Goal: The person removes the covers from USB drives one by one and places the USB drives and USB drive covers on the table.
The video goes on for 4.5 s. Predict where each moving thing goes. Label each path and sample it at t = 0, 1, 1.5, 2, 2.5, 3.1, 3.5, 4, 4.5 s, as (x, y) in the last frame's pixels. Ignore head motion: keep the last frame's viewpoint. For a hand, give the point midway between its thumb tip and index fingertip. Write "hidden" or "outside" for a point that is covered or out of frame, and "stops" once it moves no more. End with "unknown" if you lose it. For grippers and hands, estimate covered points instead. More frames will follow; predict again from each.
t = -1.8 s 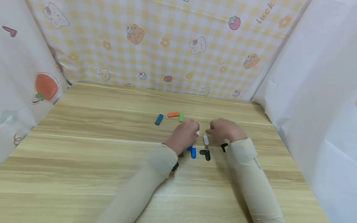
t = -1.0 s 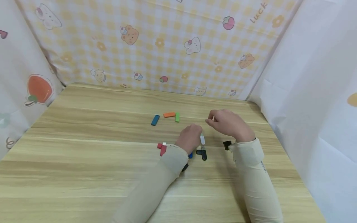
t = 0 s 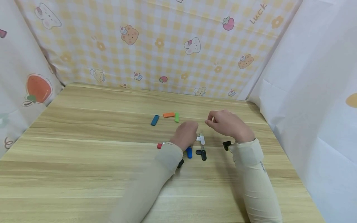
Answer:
teal USB drive: (156, 119) (158, 117) (158, 118) (164, 108) (184, 107) (188, 111) stops
teal USB drive cap: (153, 124) hidden hidden (158, 111) (176, 107) (179, 111) stops
left hand: (193, 134) (154, 123) (150, 122) (156, 114) (174, 109) (179, 113) stops
right hand: (205, 123) (205, 124) (204, 124) (201, 115) (194, 107) (187, 113) stops

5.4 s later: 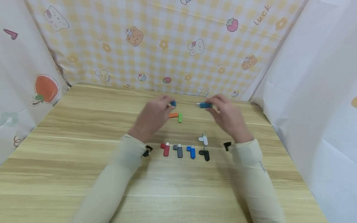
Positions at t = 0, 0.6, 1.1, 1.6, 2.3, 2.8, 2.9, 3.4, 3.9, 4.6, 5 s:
teal USB drive: (205, 105) (213, 102) (200, 117) (192, 129) (190, 136) (193, 138) stops
teal USB drive cap: (173, 103) (164, 98) (173, 106) (177, 110) (178, 113) (181, 118) (182, 119) (187, 128) (188, 130) (190, 133) (189, 133)
left hand: (172, 105) (163, 100) (173, 108) (176, 112) (177, 115) (180, 120) (181, 121) (183, 130) (185, 132) (185, 134) (181, 126)
right hand: (205, 107) (212, 103) (197, 118) (190, 130) (188, 139) (193, 133) (195, 130) (202, 123) (205, 121) stops

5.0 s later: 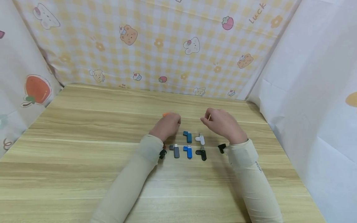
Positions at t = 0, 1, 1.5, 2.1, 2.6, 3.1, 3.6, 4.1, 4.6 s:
orange USB drive: (170, 115) (170, 115) (171, 115) (169, 115) (166, 113) (173, 107) (178, 109) stops
orange USB drive cap: (165, 115) (165, 115) (167, 115) (164, 116) (161, 113) (167, 107) (171, 107) stops
left hand: (177, 125) (161, 115) (163, 116) (161, 118) (158, 117) (164, 108) (169, 108) stops
right hand: (202, 121) (202, 121) (201, 122) (200, 121) (197, 116) (184, 108) (175, 110) stops

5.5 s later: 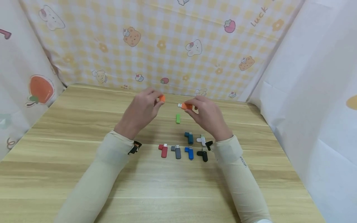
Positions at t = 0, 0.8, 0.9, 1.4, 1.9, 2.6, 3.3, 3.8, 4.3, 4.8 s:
orange USB drive: (186, 107) (186, 107) (184, 110) (181, 124) hidden hidden (177, 140) stops
orange USB drive cap: (162, 98) (167, 104) (168, 104) (169, 106) (170, 107) (170, 108) (171, 116) (171, 130) (173, 134) (173, 134)
left hand: (161, 100) (165, 104) (166, 105) (168, 108) (168, 109) (169, 110) (170, 118) (168, 132) (169, 135) (169, 136)
right hand: (183, 109) (182, 108) (181, 111) (178, 127) (175, 135) (173, 141) (185, 126) (186, 123) stops

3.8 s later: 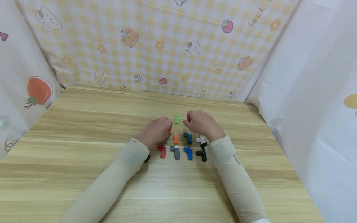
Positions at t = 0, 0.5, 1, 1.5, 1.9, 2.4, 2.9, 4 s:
green USB drive: (177, 120) (177, 120) (177, 120) (177, 120) (177, 120) (176, 121) (180, 122) (184, 123)
green USB drive cap: (177, 116) (177, 116) (177, 116) (177, 116) (177, 116) (174, 119) (178, 121) (181, 124)
left hand: (166, 133) (168, 136) (168, 136) (168, 132) (167, 124) (163, 117) stops
right hand: (184, 124) (186, 123) (185, 123) (184, 119) (178, 118) (176, 122) (178, 122) (186, 126)

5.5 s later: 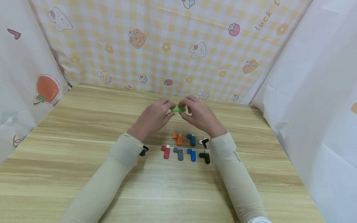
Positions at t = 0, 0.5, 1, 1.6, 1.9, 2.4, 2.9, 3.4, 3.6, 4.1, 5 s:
green USB drive: (181, 109) (180, 108) (180, 108) (180, 108) (180, 108) (180, 107) (182, 107) (186, 105) (182, 107) (173, 120) hidden
green USB drive cap: (173, 110) (173, 108) (172, 108) (173, 108) (173, 108) (173, 108) (169, 106) (164, 102) stops
left hand: (173, 111) (172, 109) (172, 109) (172, 109) (172, 109) (172, 109) (167, 107) (163, 103) stops
right hand: (177, 111) (177, 110) (177, 110) (177, 110) (177, 110) (177, 110) (180, 109) (184, 107) (181, 110) (172, 123) (164, 139)

